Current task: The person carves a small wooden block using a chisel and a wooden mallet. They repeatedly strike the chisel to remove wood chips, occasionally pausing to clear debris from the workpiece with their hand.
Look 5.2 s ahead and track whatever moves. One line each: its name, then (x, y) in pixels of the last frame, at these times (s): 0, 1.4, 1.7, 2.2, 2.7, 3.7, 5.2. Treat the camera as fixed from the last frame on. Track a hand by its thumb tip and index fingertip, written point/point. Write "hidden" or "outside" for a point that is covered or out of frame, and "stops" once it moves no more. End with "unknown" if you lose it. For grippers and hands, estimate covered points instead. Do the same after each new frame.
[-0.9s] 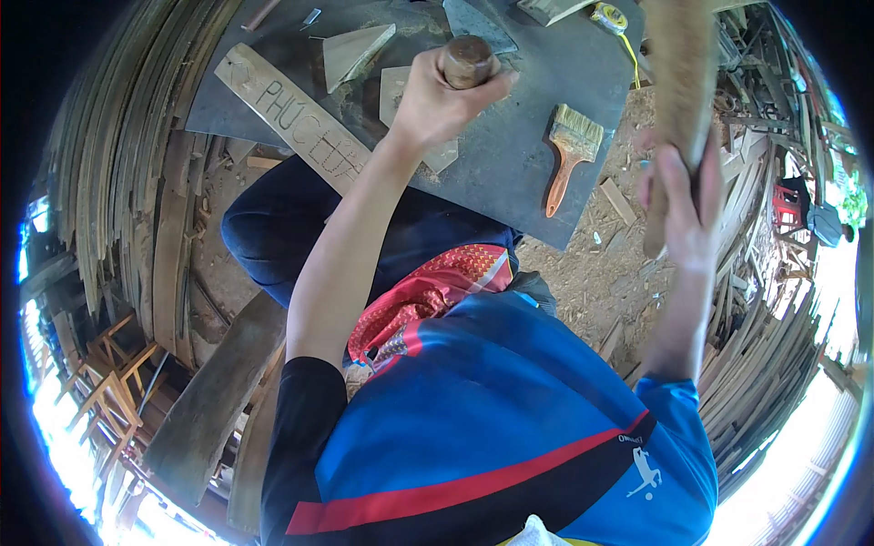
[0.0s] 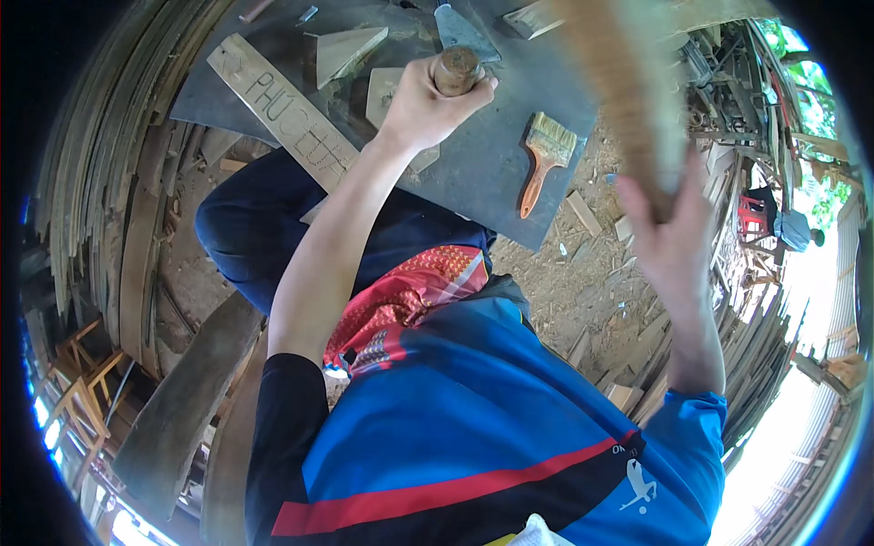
wooden-handled chisel: (456, 74) (306, 120) (297, 127) (301, 152) (347, 174) (286, 209) (250, 234)
long wooden stick mallet: (634, 98) (500, 125) (469, 136) (503, 131) (498, 118) (486, 104) (486, 104)
left hand: (495, 87)/(476, 95) (223, 97)/(233, 127) (228, 122)/(242, 142) (237, 101)/(239, 130) (356, 136)/(354, 141) (257, 167)/(265, 176) (165, 218)/(188, 233)
right hand: (616, 178)/(652, 137) (520, 187)/(539, 168) (502, 207)/(524, 177) (513, 182)/(534, 168) (468, 146)/(476, 134) (437, 161)/(433, 148) (416, 149)/(426, 145)

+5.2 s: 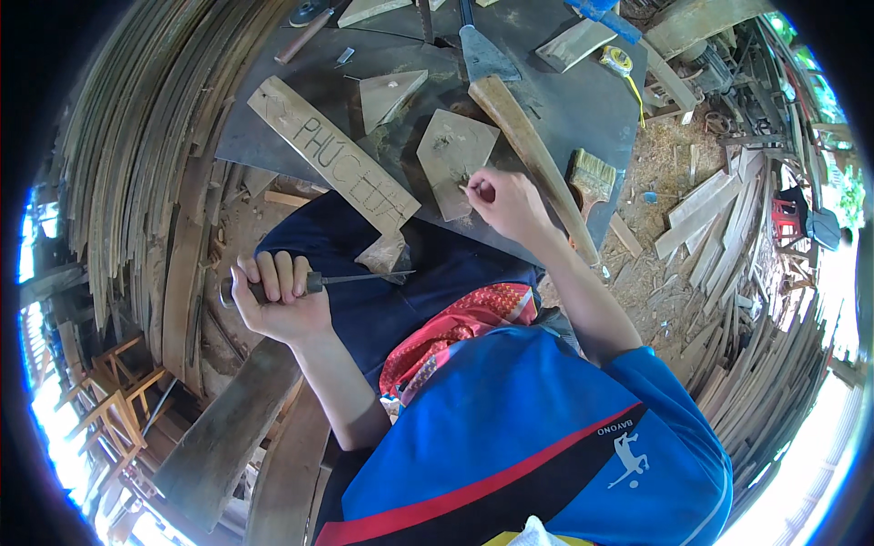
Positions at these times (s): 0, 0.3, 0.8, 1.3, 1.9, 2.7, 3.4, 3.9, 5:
wooden-handled chisel: (317, 281) (318, 282) (313, 279) (291, 276) (244, 281) (274, 293) (340, 256) (365, 107) (415, 94)
long wooden stick mallet: (538, 158) (538, 158) (538, 158) (538, 158) (538, 158) (538, 158) (538, 158) (538, 158) (555, 132)
pentagonal wooden block: (453, 157) (453, 157) (453, 157) (453, 157) (453, 157) (455, 164) (458, 165) (474, 166) (486, 166)
left hand: (230, 266)/(254, 280) (235, 264)/(257, 278) (255, 259)/(272, 273) (232, 263)/(252, 274) (182, 275)/(202, 286) (188, 285)/(215, 300) (259, 227)/(281, 252) (402, 76)/(395, 90) (458, 76)/(447, 94)
right hand: (467, 191)/(476, 187) (476, 174)/(471, 164) (474, 184)/(475, 179) (478, 179)/(480, 173) (478, 179)/(480, 173) (463, 170)/(486, 139) (463, 202)/(477, 146) (499, 185)/(517, 147) (574, 188)/(592, 165)

